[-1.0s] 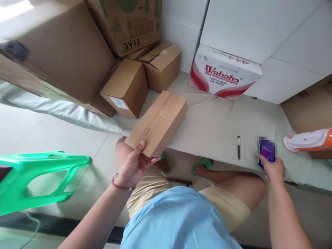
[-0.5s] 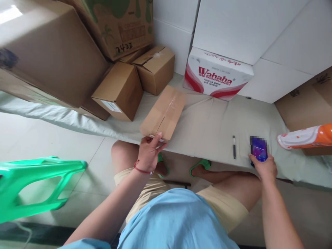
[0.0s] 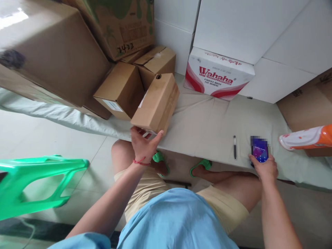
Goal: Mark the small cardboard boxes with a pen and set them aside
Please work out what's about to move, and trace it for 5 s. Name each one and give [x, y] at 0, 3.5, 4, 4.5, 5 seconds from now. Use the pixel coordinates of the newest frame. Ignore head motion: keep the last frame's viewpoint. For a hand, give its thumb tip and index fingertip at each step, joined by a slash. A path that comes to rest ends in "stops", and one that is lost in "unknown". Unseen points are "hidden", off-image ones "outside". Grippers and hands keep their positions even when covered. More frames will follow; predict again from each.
narrow taped cardboard box: [156, 104] hidden [281, 109] [284, 113] [284, 113]
cardboard box with white label and round hole: [120, 90] [120, 88] [121, 89] [157, 120] [205, 161]
left hand: [164, 130]/[143, 127] [133, 117]/[112, 111] [135, 116]/[112, 112] unknown

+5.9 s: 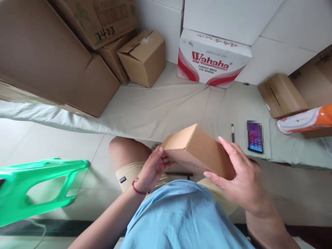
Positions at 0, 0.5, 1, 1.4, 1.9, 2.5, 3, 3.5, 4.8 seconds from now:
cardboard box with white label and round hole: [197, 152] [201, 158] [203, 163] [200, 149] [195, 154] [205, 156] [200, 135] [202, 133] [199, 133]
black and white pen: [233, 133] [233, 133] [233, 133] [233, 133] [233, 133] [233, 133] [233, 133] [233, 133] [209, 114]
left hand: [163, 147]/[169, 148] [170, 154]/[173, 146] [165, 141]/[176, 146] [173, 146]/[172, 143] [168, 150]/[170, 143] [177, 163]/[175, 139] [186, 132]/[180, 119] [201, 145]/[202, 144] [196, 140]/[199, 130]
right hand: [206, 170]/[219, 136] [223, 174]/[228, 150] [227, 171]/[229, 161] [236, 157]/[244, 142] [234, 168]/[219, 148] [230, 163]/[231, 142] [212, 155]/[210, 146] [243, 135]/[240, 132] [198, 113]/[198, 113]

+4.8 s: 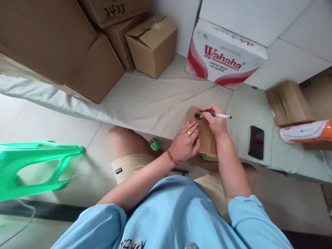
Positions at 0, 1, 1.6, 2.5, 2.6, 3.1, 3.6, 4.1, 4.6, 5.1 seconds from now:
black and white pen: [217, 115] [213, 114] [220, 114] [218, 113] [218, 112] [219, 114] [246, 139] [240, 149] [229, 131] [229, 131]
left hand: [198, 139]/[203, 129] [198, 140]/[203, 130] [198, 140]/[203, 130] [199, 140]/[203, 130] [199, 140]/[203, 130] [198, 140]/[203, 130] [198, 140]/[202, 130] [172, 137]/[168, 139] [189, 143]/[188, 145] [193, 148]/[182, 149]
right hand: [204, 112]/[204, 112] [200, 114]/[199, 118] [207, 110]/[206, 114] [205, 112]/[206, 116] [205, 112]/[206, 118] [205, 111]/[204, 113] [242, 131]/[241, 130] [239, 147]/[239, 138] [241, 150]/[239, 145] [217, 167]/[228, 157]

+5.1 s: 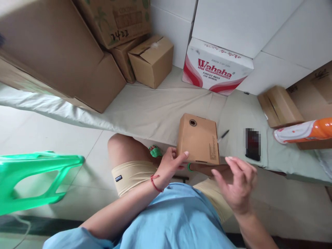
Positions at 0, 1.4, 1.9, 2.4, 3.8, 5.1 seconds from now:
cardboard box with white label and round hole: [198, 139] hidden hidden [275, 101] stops
cardboard box with torn corner: [151, 61] [151, 61] [151, 61] hidden [155, 59] [193, 143]
left hand: [190, 150]/[181, 152] [166, 165]/[166, 163] [147, 147]/[141, 142] unknown

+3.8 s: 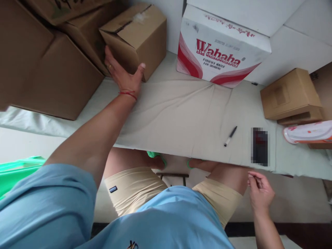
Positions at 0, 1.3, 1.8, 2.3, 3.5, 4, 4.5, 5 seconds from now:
cardboard box with torn corner: [136, 42] [190, 157] [214, 185] [201, 191] hidden [203, 175] [178, 156] [205, 148]
left hand: [145, 66]/[108, 48] [150, 167]/[160, 167] [173, 187]/[175, 160] [170, 183]/[177, 170] unknown
right hand: [249, 174]/[249, 174] [261, 185]/[261, 182] [254, 183]/[226, 170] [237, 193]/[239, 163] unknown

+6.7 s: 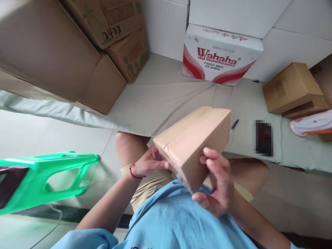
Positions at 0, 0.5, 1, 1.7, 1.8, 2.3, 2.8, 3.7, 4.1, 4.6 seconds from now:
cardboard box with torn corner: [194, 144] [191, 130] [190, 129] [188, 129] [187, 130] [208, 138] [203, 145] stops
black and white pen: [234, 125] [234, 125] [234, 125] [234, 125] [234, 125] [234, 125] [234, 125] [265, 119] [289, 114] [260, 115]
left hand: [169, 165]/[176, 153] [163, 142]/[168, 127] unknown
right hand: [186, 198]/[190, 166] [192, 174]/[192, 149] [230, 124]/[229, 115] [207, 151]/[209, 143] [209, 152]/[210, 143] [240, 178]/[235, 157] [224, 163]/[219, 151] [235, 129]/[234, 129] [286, 106]/[283, 111] [235, 113]/[234, 116]

